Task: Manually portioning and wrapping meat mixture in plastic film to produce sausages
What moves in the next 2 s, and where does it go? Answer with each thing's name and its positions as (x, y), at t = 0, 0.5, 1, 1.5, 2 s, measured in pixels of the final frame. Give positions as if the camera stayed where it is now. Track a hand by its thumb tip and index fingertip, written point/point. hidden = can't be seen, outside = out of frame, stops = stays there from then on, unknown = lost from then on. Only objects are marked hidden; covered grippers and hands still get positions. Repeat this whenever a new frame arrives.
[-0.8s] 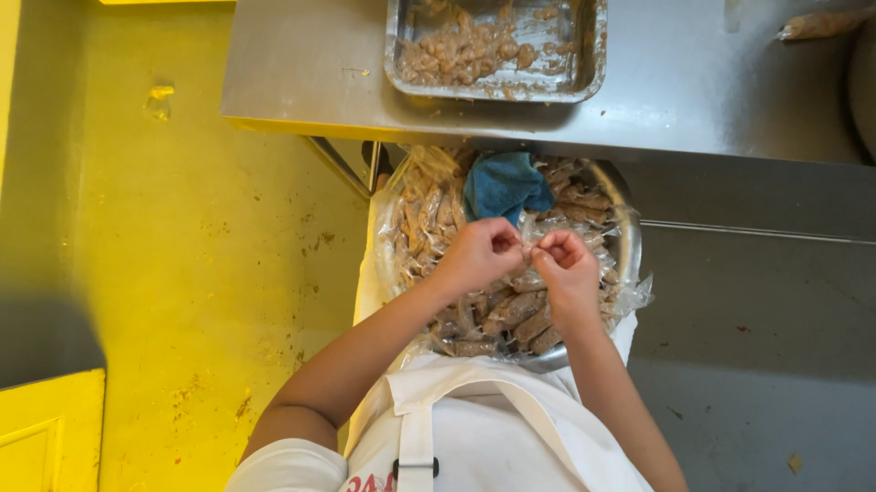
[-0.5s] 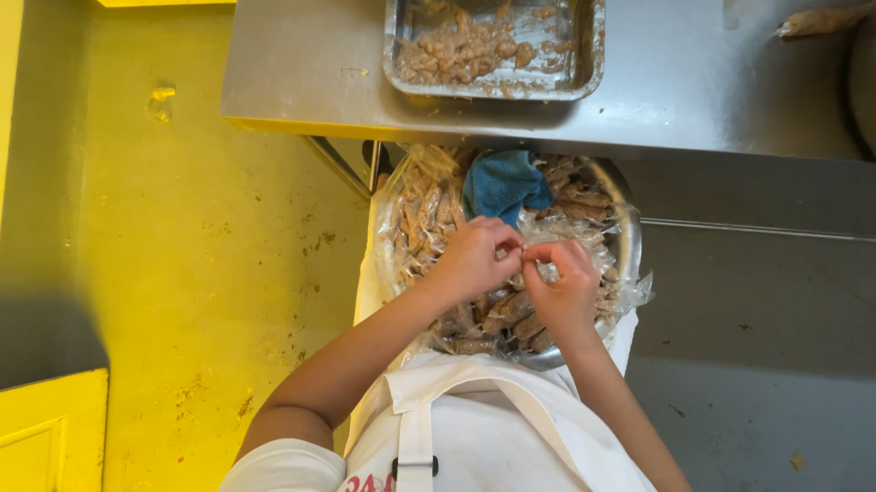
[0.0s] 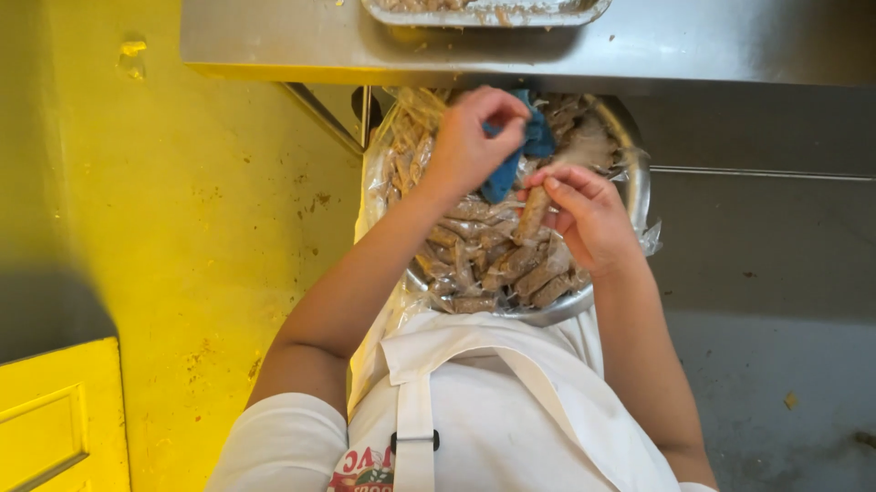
plastic-wrapped sausage: (532, 215) (543, 204) (548, 187) hidden hidden
blue cloth: (517, 148) (531, 221) (547, 155) (533, 157) (533, 157)
left hand: (523, 145)/(527, 128) (555, 210)/(553, 199) (554, 213)/(565, 159) (454, 54)/(451, 16) (454, 74)/(472, 85)
right hand: (547, 180)/(538, 178) (554, 213)/(549, 216) (602, 154)/(591, 135) (435, 126)/(434, 122) (484, 141)/(472, 144)

